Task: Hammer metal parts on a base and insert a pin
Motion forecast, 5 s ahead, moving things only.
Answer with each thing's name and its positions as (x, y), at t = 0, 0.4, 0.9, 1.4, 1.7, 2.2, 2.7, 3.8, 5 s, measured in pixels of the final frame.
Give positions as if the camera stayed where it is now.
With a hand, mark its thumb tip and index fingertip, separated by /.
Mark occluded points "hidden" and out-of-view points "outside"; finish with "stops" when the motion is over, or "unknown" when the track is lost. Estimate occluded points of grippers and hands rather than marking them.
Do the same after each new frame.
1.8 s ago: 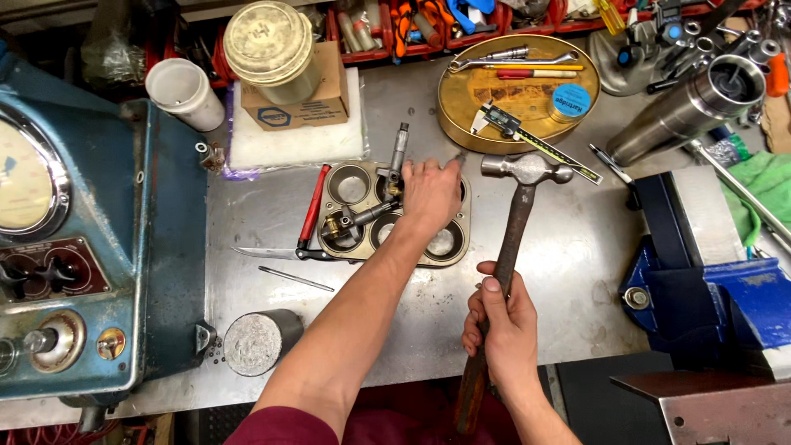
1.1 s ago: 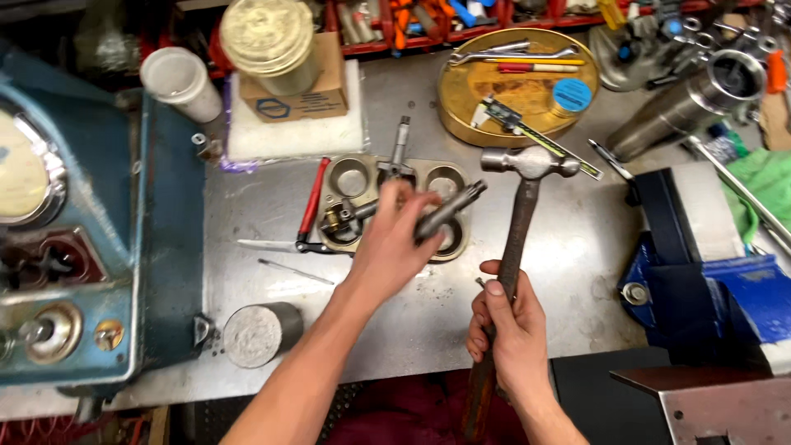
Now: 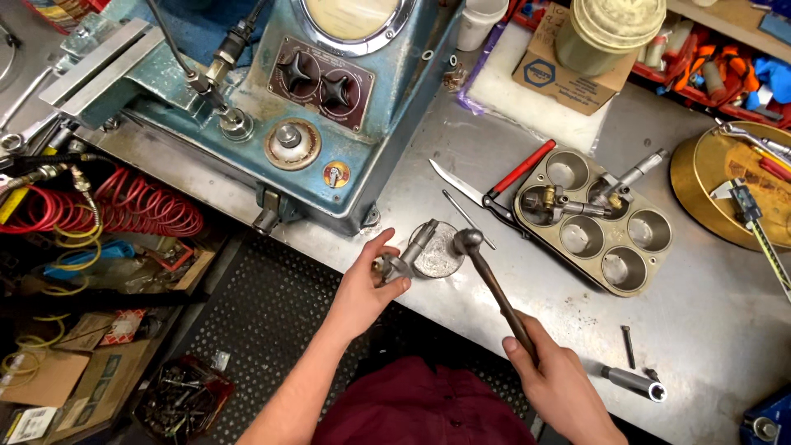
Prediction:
ball-peen hammer: (493, 288) (540, 293) (492, 290) (492, 286) (546, 276) (532, 281) (540, 273) (518, 271) (506, 277)
metal fuel injector with brass fitting: (407, 255) (413, 255) (412, 263) (408, 266) stops
left hand: (407, 282)/(388, 227) (404, 280)/(393, 231) (393, 283)/(416, 259) (405, 283)/(404, 255) (401, 284)/(408, 262) (399, 296)/(393, 265) (401, 292)/(388, 255) (399, 278)/(403, 297) (396, 268)/(405, 291)
right hand: (507, 341)/(501, 323) (527, 348)/(531, 356) (534, 353)/(531, 360) (531, 348)/(542, 358) (571, 358)/(557, 366) (565, 356)/(558, 359) (564, 345)/(562, 350) (561, 348)/(559, 353) (554, 344)/(560, 349)

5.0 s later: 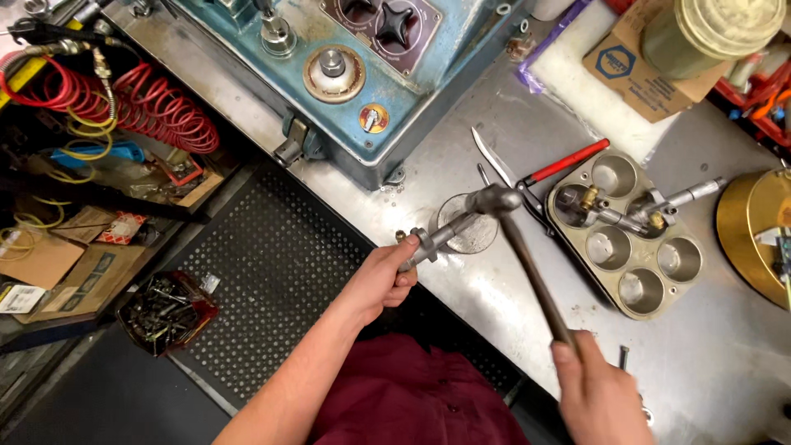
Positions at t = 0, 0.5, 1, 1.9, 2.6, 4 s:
ball-peen hammer: (529, 269) (512, 274) (511, 276) (531, 281) (554, 290) (520, 277)
left hand: (420, 233)/(423, 259) (413, 236)/(420, 264) (429, 269)/(410, 238) (440, 258)/(420, 242) (438, 259)/(422, 250) (433, 253)/(423, 268)
right hand: (564, 348)/(567, 355) (535, 348)/(546, 358) (538, 349)/(548, 359) (557, 358)/(560, 366) (560, 358)/(552, 363) (554, 354)/(556, 359)

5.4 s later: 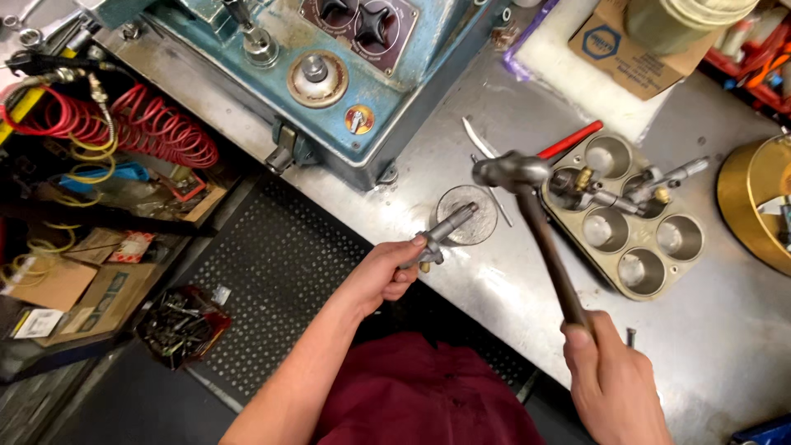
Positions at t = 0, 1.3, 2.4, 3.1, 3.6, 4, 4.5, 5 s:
ball-peen hammer: (550, 253) (534, 258) (515, 272) (517, 261) (525, 261) (514, 265) (530, 252) (554, 257)
left hand: (420, 242)/(414, 266) (411, 225)/(437, 268) (409, 232)/(422, 265) (424, 246)/(420, 230) (426, 241)/(432, 243) (417, 238)/(426, 247) (416, 232)/(413, 259) (409, 231)/(430, 259)
right hand: (570, 334)/(562, 340) (558, 339)/(558, 344) (548, 342)/(551, 353) (549, 327)/(555, 342) (561, 334)/(564, 341) (547, 335)/(554, 344) (557, 329)/(559, 336) (577, 337)/(574, 345)

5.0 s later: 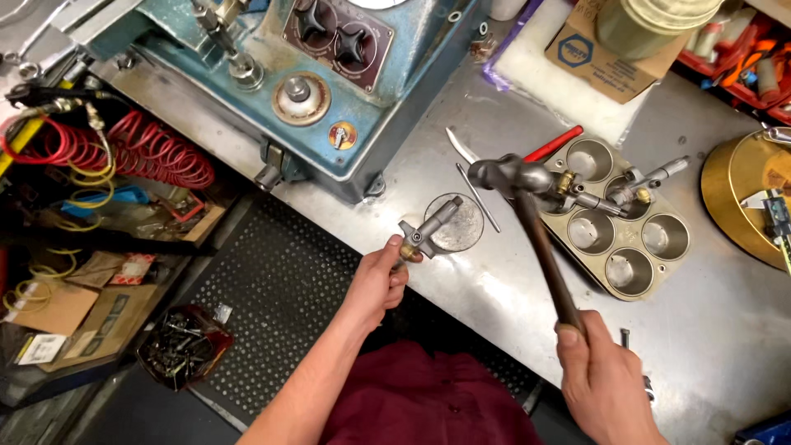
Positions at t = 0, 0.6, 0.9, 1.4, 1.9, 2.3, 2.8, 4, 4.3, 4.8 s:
ball-peen hammer: (544, 253) (516, 266) (541, 257) (511, 254) (627, 254) outside (786, 172) (705, 186) stops
metal fuel injector with brass fitting: (425, 230) (424, 236) (422, 233) (422, 234) (440, 241) (443, 235) (437, 211) (527, 232) (719, 241) (726, 226)
left hand: (400, 234)/(421, 261) (395, 236)/(418, 268) (391, 236)/(412, 269) (392, 233)/(411, 268) (425, 257)/(419, 255) (428, 246)/(427, 253) (429, 225)/(423, 219) (494, 236)/(508, 221) (547, 244)/(565, 215) (553, 270)/(558, 265)
right hand: (569, 332)/(568, 340) (543, 331)/(546, 340) (555, 333)/(554, 335) (541, 317)/(547, 328) (618, 321)/(585, 327) outside/(742, 307) (776, 194)/(768, 213) (568, 221)/(550, 217) (753, 252)/(769, 246) (758, 223)/(766, 215)

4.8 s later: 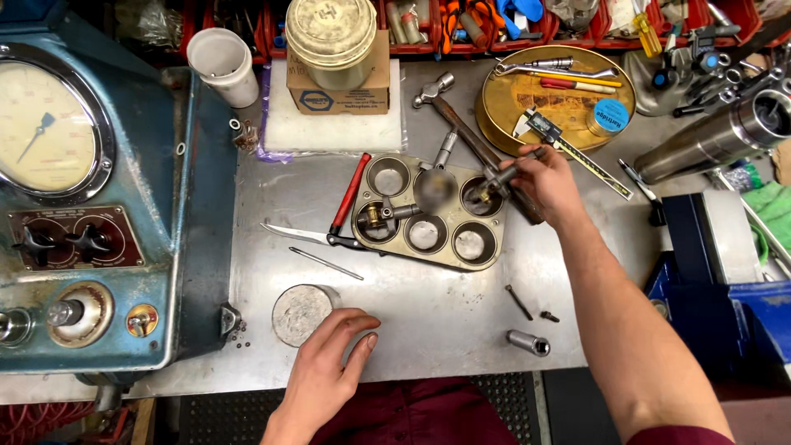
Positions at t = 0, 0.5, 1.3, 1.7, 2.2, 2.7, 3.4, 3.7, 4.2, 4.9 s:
chrome deep socket: (528, 342) (539, 345) (368, 339) (368, 364) (367, 373) (369, 365) (364, 369) (364, 371) (367, 366) (403, 358)
long dark metal pin: (518, 302) (518, 302) (514, 297) (434, 330) (394, 379) (418, 374) (485, 368) (451, 363) (404, 357) (427, 359)
left hand: (372, 339)/(378, 326) (531, 374)/(544, 325) (386, 342)/(376, 327) (393, 369)/(377, 363) (393, 381)/(381, 364) (396, 367)/(382, 351) (390, 375)/(376, 355) (393, 378)/(374, 357) (390, 372)/(376, 351) (420, 369)/(406, 343)
right hand: (520, 162)/(521, 153) (493, 158)/(500, 143) (509, 299)/(515, 288) (446, 330)/(455, 316) (374, 385)/(379, 374) (409, 373)/(425, 370) (488, 367)/(492, 334) (448, 320)/(433, 301) (416, 356)/(403, 348) (417, 364)/(407, 345)

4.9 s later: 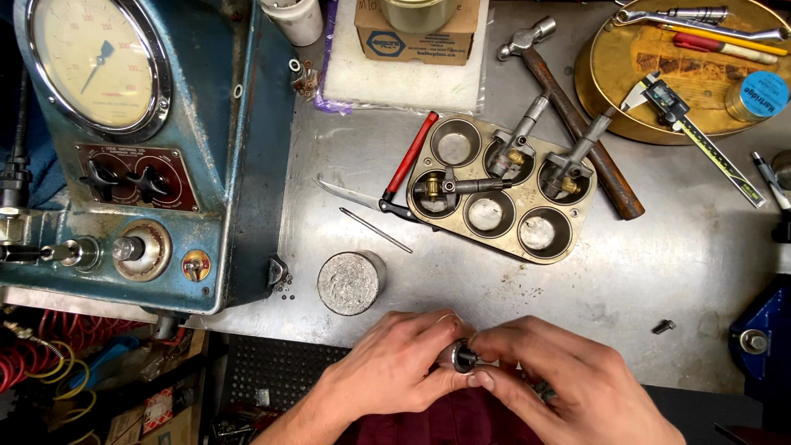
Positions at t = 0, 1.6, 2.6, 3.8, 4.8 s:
ball-peen hammer: (572, 120) (567, 107) (694, 156) hidden (490, 331)
chrome deep socket: (459, 357) (434, 335) (408, 307) (379, 271) (377, 338)
long dark metal pin: (484, 362) hidden hidden (392, 268) hidden
left hand: (481, 381)/(465, 343) (441, 311)/(454, 328) (445, 300)/(422, 304) (406, 269)/(384, 268) (353, 382)/(408, 332)
right hand: (482, 381)/(472, 355) (557, 69)/(563, 61) (660, 26)/(634, 46) unknown

